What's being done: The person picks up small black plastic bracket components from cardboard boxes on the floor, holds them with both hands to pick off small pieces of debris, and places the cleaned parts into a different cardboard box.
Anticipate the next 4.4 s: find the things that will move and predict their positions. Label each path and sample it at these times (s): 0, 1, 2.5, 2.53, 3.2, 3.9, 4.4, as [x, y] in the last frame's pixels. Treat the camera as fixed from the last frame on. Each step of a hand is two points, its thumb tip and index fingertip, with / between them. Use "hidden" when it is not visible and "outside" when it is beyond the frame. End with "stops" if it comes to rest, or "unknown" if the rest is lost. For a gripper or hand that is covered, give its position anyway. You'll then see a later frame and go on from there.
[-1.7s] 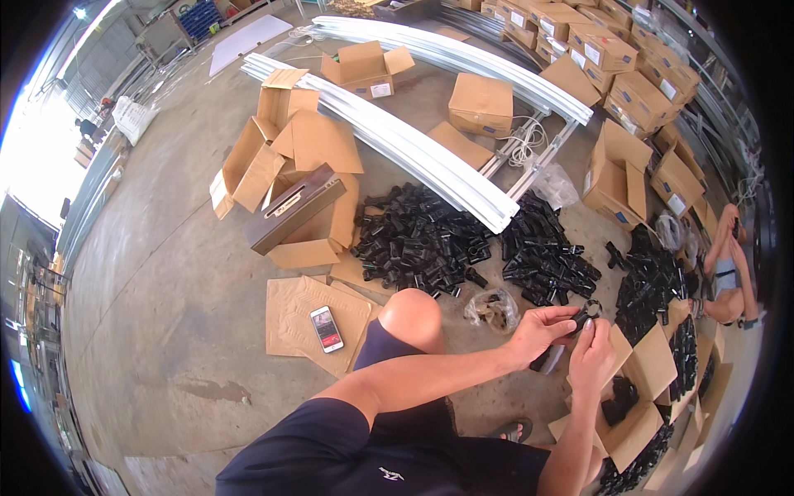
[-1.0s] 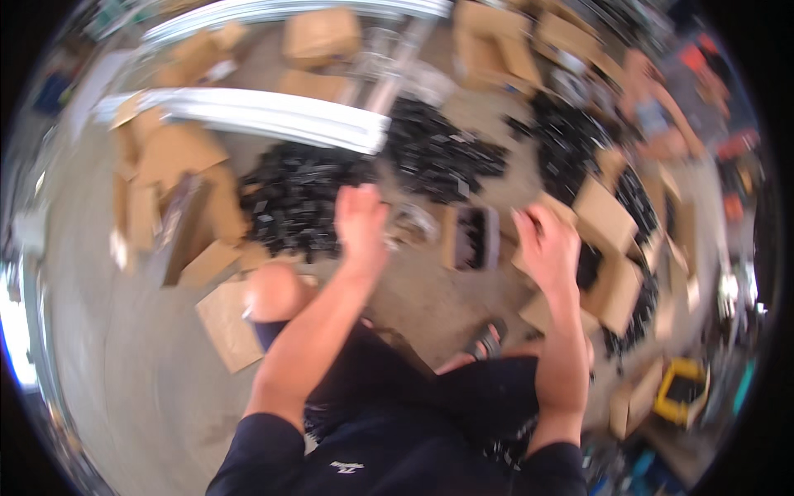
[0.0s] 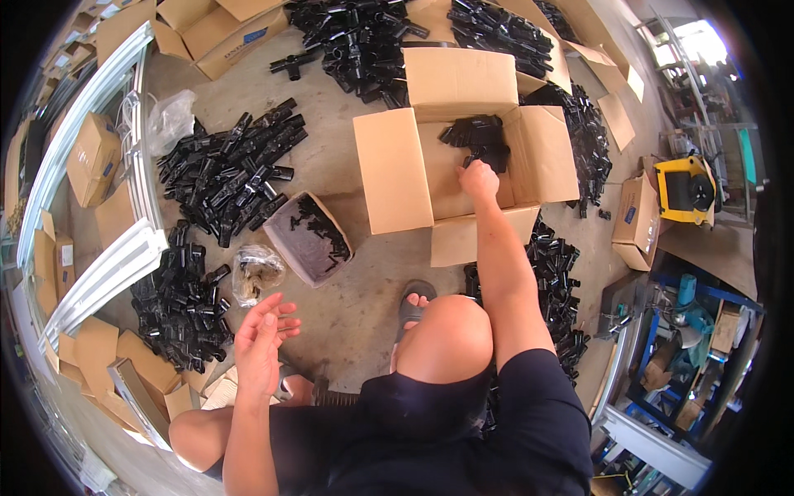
black plastic pipe bracket: hidden [243, 323] [252, 311] [251, 312] [247, 339] [255, 342] [252, 335]
left hand: [270, 315]/[280, 297] [236, 343]/[240, 311] [260, 330]/[252, 299] [259, 331]/[250, 300] [257, 354]/[244, 325] [264, 351]/[247, 327] [272, 354]/[243, 323]
right hand: [465, 168]/[475, 173] [269, 326]/[278, 332] [261, 340]/[252, 313] [260, 342]/[251, 314] [253, 366]/[245, 336] [257, 365]/[237, 332] [255, 356]/[236, 321]

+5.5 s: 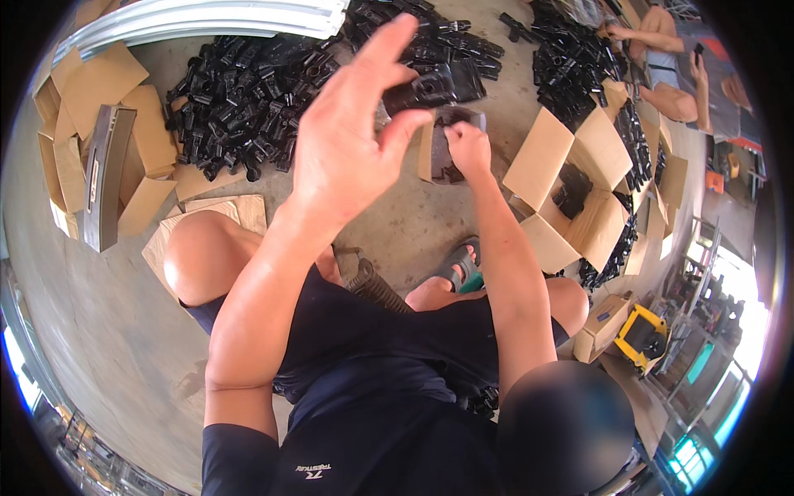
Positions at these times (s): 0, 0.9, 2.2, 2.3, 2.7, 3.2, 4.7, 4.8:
black plastic pipe bracket: [434, 87] [476, 165] [505, 177] [504, 176] [500, 163] hidden hidden [478, 159]
left hand: [424, 113]/[407, 37] [446, 178]/[485, 129] [485, 198]/[488, 110] [487, 194]/[487, 105] [461, 176]/[513, 124] [451, 176]/[514, 130] [452, 171]/[508, 127] [460, 170]/[502, 123]
right hand: [448, 133]/[451, 135] [440, 159]/[444, 155] [549, 153]/[538, 149] [545, 148]/[538, 145] [520, 168]/[522, 159] [492, 176]/[489, 166] [479, 173]/[480, 155] [486, 167]/[490, 149]

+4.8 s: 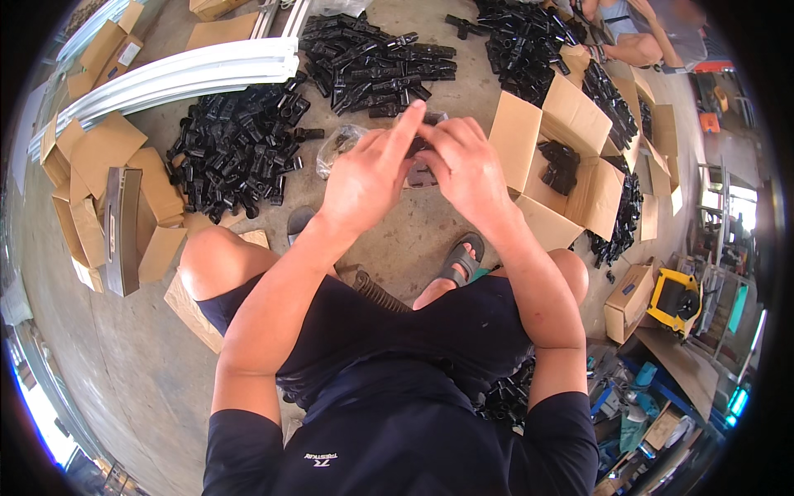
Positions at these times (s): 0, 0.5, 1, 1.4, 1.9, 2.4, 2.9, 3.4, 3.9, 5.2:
black plastic pipe bracket: [417, 145] [319, 72] [321, 85] [368, 93] [422, 120] stops
left hand: [407, 160]/[421, 105] [304, 95]/[308, 77] [309, 101]/[315, 90] [351, 108]/[356, 98] [403, 129]/[407, 116] stops
right hand: [430, 151]/[426, 133] [383, 144]/[386, 146] [370, 160]/[372, 158] [393, 133]/[393, 128] [452, 139]/[451, 127] [442, 131]/[441, 119] [432, 125]/[435, 118] [435, 127]/[436, 115] [428, 128]/[438, 124] [425, 125]/[442, 132]

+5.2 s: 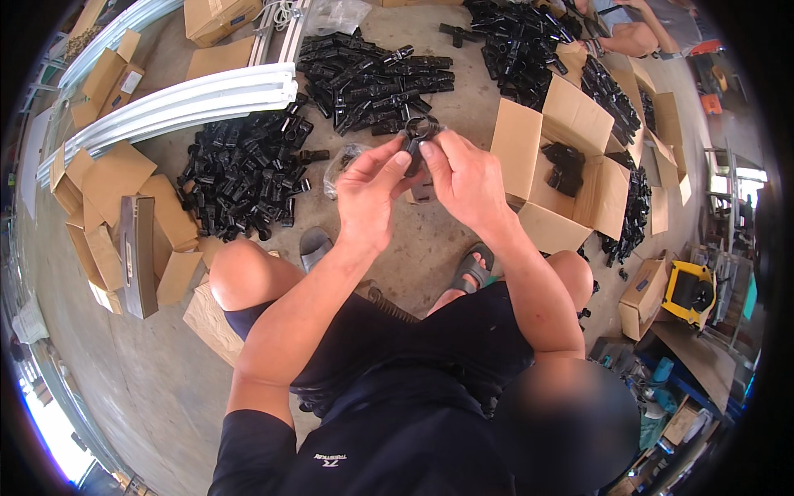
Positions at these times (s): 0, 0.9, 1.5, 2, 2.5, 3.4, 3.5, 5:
black plastic pipe bracket: [418, 141] [428, 142] [448, 164] [464, 181] [466, 179] [474, 189] [475, 189] [439, 144]
left hand: [402, 156]/[404, 142] [404, 159]/[412, 142] [421, 173]/[433, 157] [439, 193]/[448, 169] [440, 193]/[449, 169] [440, 192]/[457, 175] [440, 192]/[457, 175] [427, 167]/[424, 139]
right hand: [422, 149]/[439, 154] [456, 133]/[449, 134] [459, 144]/[456, 141] [471, 159]/[467, 150] [476, 163]/[466, 157] [476, 167]/[480, 163] [477, 167]/[479, 162] [465, 149]/[452, 181]

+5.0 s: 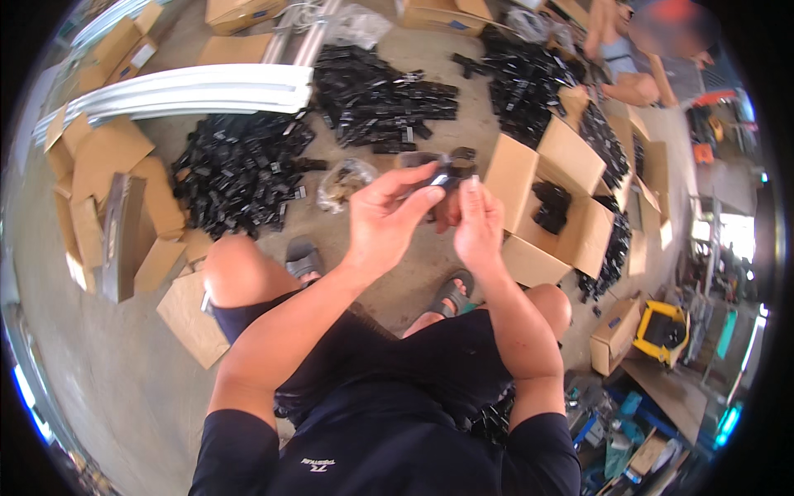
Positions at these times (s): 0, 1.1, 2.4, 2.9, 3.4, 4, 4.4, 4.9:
black plastic pipe bracket: [448, 174] [555, 223] hidden hidden hidden hidden hidden hidden
black plastic pipe bracket: hidden hidden [506, 195] [473, 219] [425, 211] [389, 208] [411, 236] [392, 210]
open cardboard box of brackets: [548, 208] [548, 208] [548, 208] [548, 208] [549, 212] [521, 206] stops
left hand: [434, 193]/[435, 167] [407, 222]/[412, 213] [486, 218]/[487, 208] [465, 210]/[477, 213] [430, 196]/[435, 203] [375, 178]/[405, 194] [405, 195]/[421, 228] [386, 181]/[415, 204]
right hand: [471, 183]/[454, 209] [561, 213]/[558, 223] [505, 216]/[514, 208] [487, 223]/[480, 229] [531, 220]/[544, 219] [455, 204]/[461, 199] [440, 228]/[426, 210] [448, 213]/[443, 206]

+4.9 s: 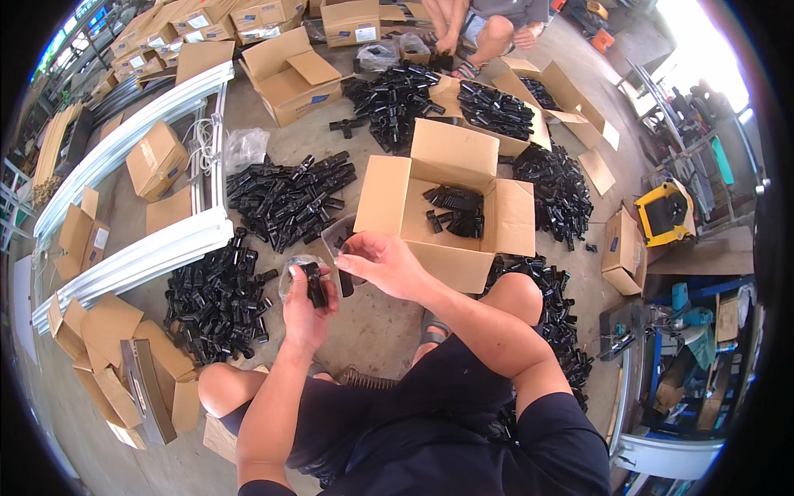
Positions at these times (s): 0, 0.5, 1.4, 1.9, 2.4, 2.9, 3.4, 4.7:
black plastic pipe bracket: [313, 283] [331, 276] [338, 259] [341, 264] [343, 269] [343, 262] [341, 261] [316, 250]
left hand: [295, 265]/[329, 269] [309, 269]/[329, 258] [342, 280]/[336, 254] [345, 288]/[340, 260] [347, 289]/[341, 264] [348, 286]/[337, 255] [347, 287]/[333, 255] [323, 267]/[287, 237]
right hand: [342, 262]/[343, 258] [333, 273]/[341, 265] [345, 276]/[343, 256] [348, 278]/[343, 252] [344, 280]/[335, 251] [347, 265]/[338, 238] [348, 269]/[339, 240] [351, 225]/[356, 226]

